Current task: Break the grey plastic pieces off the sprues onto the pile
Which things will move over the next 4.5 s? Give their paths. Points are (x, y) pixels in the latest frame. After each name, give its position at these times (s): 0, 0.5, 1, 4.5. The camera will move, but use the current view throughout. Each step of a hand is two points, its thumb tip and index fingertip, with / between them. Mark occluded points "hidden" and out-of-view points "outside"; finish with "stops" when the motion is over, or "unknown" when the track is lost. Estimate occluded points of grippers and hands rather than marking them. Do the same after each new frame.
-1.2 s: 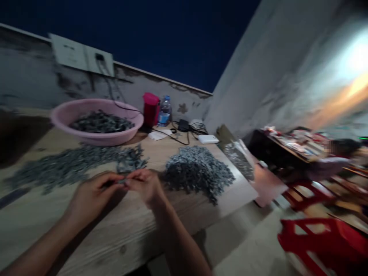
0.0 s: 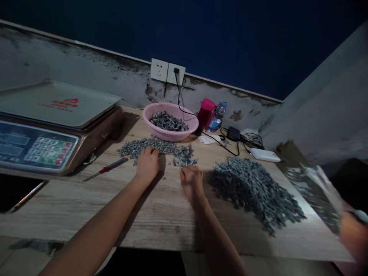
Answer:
left hand: (157, 159)/(159, 154) (157, 161)/(158, 161) (160, 167)/(163, 167) (101, 189)/(105, 182)
right hand: (183, 172)/(181, 174) (181, 171)/(179, 172) (181, 169)/(180, 165) unknown

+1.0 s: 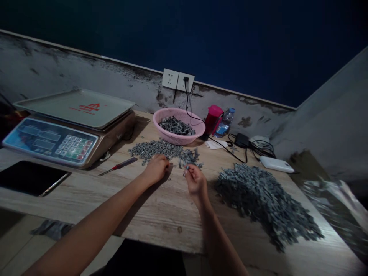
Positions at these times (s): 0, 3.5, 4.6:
left hand: (167, 168)/(169, 168) (114, 182)/(119, 176) (19, 188)/(58, 164)

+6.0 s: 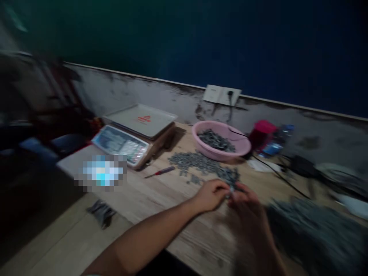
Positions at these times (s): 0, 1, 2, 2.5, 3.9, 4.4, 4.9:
small grey plastic piece: (231, 189) (237, 194) (231, 204) (227, 200) hidden hidden (232, 192)
left hand: (229, 192)/(233, 193) (237, 197)/(235, 190) (238, 210)/(238, 207) (225, 198)/(231, 202) unknown
right hand: (234, 195)/(234, 186) (247, 202)/(241, 191) (237, 207)/(240, 205) (230, 204)/(234, 202) (224, 200)/(221, 197) unknown

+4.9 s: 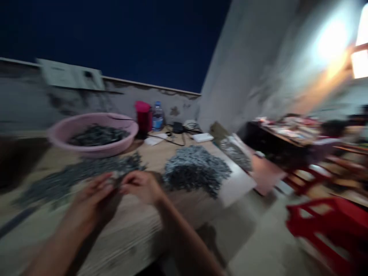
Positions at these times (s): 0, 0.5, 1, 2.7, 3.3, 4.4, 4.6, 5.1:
small grey plastic piece: (118, 179) (120, 183) (118, 182) hidden (124, 183) (120, 182) (119, 183) (121, 186)
left hand: (126, 181)/(124, 176) (118, 186)/(114, 183) (116, 188)/(113, 180) unknown

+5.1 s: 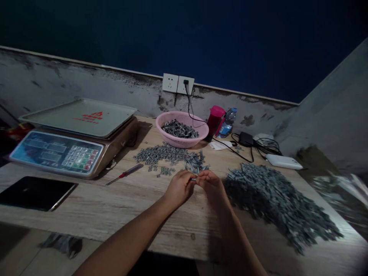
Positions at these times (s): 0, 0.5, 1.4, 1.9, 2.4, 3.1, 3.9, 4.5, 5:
small grey plastic piece: (194, 179) (247, 181) hidden hidden hidden hidden hidden hidden hidden
small grey plastic piece: hidden hidden (202, 170) (190, 171) (192, 173) (193, 176) (191, 176) (194, 174) (193, 176)
left hand: (195, 181)/(198, 181) (170, 170)/(172, 166) (178, 175)/(179, 174) (188, 172)/(188, 171) (192, 174)/(192, 170) (190, 178)/(195, 177) (191, 178)/(192, 173) (191, 175)/(192, 172) (192, 177)/(195, 175)
right hand: (196, 179)/(198, 175) (243, 180)/(240, 175) (205, 165)/(205, 167) (191, 172)/(192, 171) (196, 172)/(195, 173) (192, 178)/(196, 177) (194, 175)/(196, 175) (198, 174)/(197, 171) (195, 176)/(196, 176)

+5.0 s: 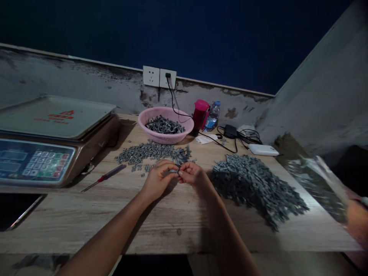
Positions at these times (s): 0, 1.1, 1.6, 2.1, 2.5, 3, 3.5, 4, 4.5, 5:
left hand: (176, 173)/(179, 170) (174, 175)/(175, 174) (173, 171)/(172, 168) (172, 165)/(169, 164) (175, 168)/(173, 167) (177, 172)/(175, 164) (176, 173)/(177, 166) (174, 174)/(178, 165) (174, 171)/(175, 164) (178, 172)/(176, 168)
right hand: (179, 172)/(181, 171) (175, 173)/(175, 174) (179, 168)/(178, 168) (179, 167)/(179, 166) (181, 169)/(179, 167) (178, 171)/(179, 168) (179, 173)/(178, 171) (181, 174)/(176, 169) (177, 174)/(176, 165) (178, 176)/(178, 166)

